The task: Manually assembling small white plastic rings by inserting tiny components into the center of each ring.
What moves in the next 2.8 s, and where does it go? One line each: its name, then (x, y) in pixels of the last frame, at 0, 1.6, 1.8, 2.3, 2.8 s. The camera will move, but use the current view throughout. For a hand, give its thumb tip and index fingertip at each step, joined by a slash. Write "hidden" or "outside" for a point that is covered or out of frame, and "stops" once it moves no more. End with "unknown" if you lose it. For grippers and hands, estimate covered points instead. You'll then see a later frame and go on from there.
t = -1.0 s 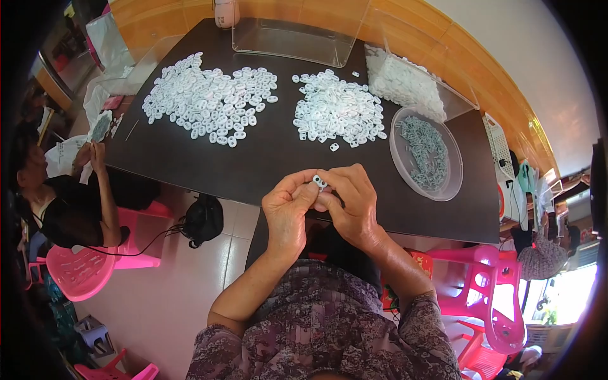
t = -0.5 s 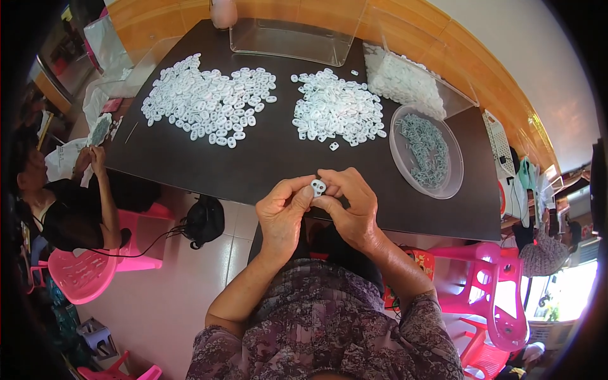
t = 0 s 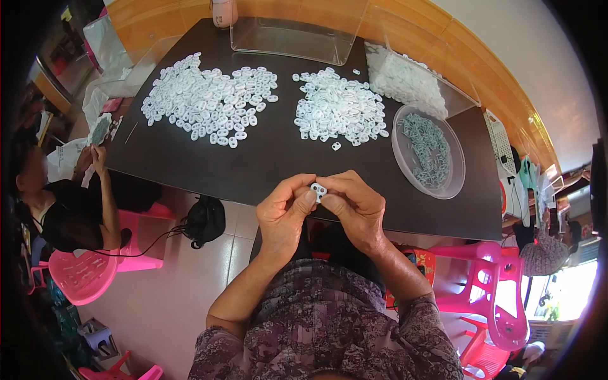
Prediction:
small white plastic ring with insert: (318, 191) (314, 200) (315, 204) (316, 208) (312, 202)
left hand: (313, 194)/(313, 176) (306, 199)/(306, 191) (305, 208)/(309, 197) (309, 209)/(307, 200) (311, 211)/(306, 185)
right hand: (324, 201)/(321, 181) (308, 208)/(317, 192) (309, 208)/(318, 196) (312, 209)/(319, 198) (317, 203)/(320, 192)

